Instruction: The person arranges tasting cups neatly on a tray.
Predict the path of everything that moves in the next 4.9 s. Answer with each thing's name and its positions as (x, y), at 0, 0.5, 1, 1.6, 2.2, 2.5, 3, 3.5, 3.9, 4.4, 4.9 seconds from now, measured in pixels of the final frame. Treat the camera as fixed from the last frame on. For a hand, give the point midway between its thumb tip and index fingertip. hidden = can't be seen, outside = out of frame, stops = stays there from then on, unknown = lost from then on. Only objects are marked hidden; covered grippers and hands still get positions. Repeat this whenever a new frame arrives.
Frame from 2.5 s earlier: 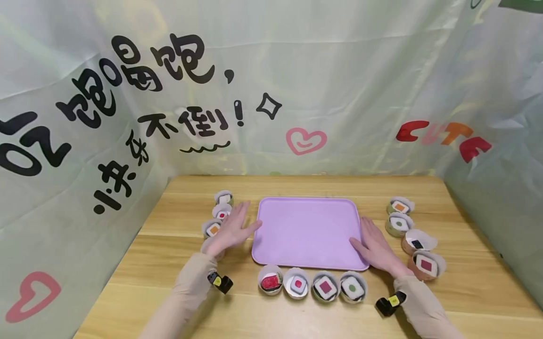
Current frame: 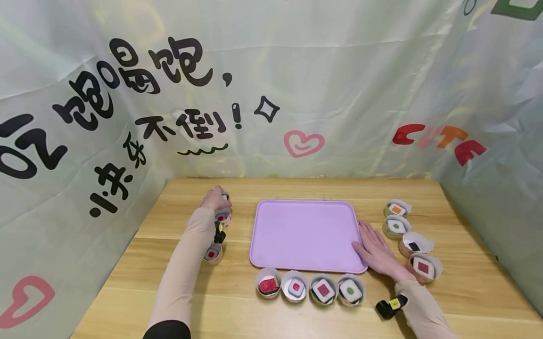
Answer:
tasting cup with white-topped sushi: (223, 199) (221, 192) (226, 187) (239, 185) (258, 190) (267, 195) (274, 201) (272, 208) stops
left hand: (230, 199) (228, 190) (233, 185) (248, 184) (268, 192) (275, 196) (281, 202) (273, 194) (275, 207) stops

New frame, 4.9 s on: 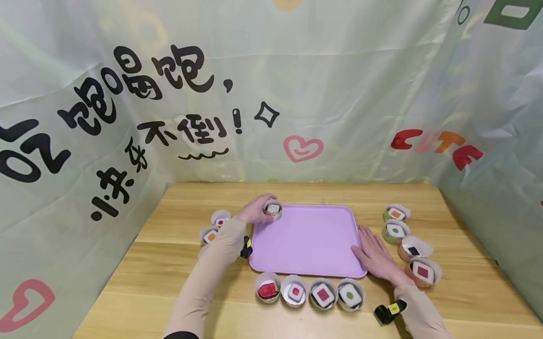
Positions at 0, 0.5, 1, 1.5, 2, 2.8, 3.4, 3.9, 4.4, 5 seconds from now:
left hand: (279, 210) (280, 210) (278, 209) (267, 203) (250, 201) (233, 208) (233, 219) (232, 223) stops

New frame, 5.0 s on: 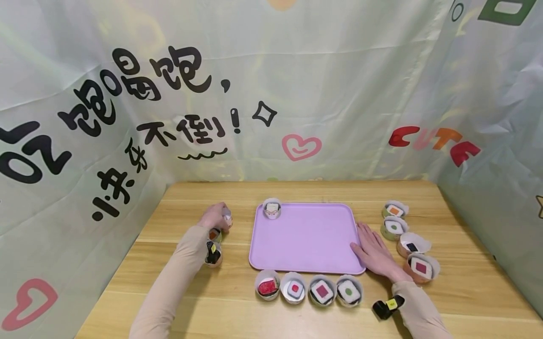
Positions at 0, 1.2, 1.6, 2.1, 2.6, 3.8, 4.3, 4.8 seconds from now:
tasting cup with red-centered sushi: (226, 218) (234, 205) (243, 201) (258, 198) (272, 193) (291, 203) (292, 209) (292, 208)
left hand: (231, 223) (243, 205) (253, 202) (268, 199) (282, 194) (300, 203) stops

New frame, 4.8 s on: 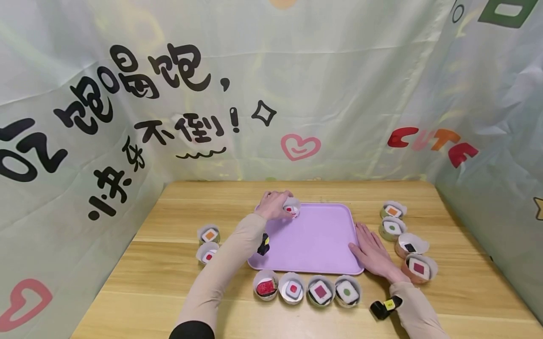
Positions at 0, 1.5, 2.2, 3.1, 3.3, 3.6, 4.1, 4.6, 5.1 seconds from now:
left hand: (297, 207) (294, 195) (270, 191) (227, 206) (217, 213) (206, 221) (207, 233) (215, 237) (216, 238)

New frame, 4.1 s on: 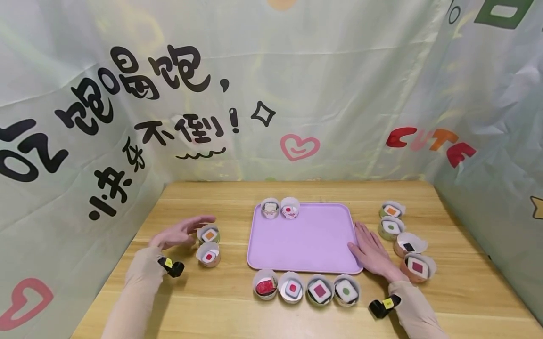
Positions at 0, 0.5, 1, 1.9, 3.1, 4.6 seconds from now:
tasting cup with orange-centered sushi: (209, 234) (209, 234) (209, 234) (208, 226) (206, 213) (242, 203)
left hand: (207, 233) (215, 237) (216, 238) (214, 222) (212, 209) (253, 202)

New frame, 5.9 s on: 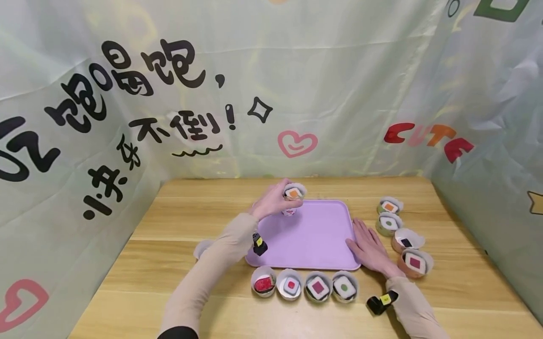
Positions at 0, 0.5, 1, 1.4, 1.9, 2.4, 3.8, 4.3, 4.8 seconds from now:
tasting cup with orange-centered sushi: (294, 194) (308, 200) (313, 202) (315, 203) (316, 205) (314, 207) stops
left hand: (303, 196) (317, 200) (322, 203) (324, 205) (325, 206) (324, 208) (320, 205) stops

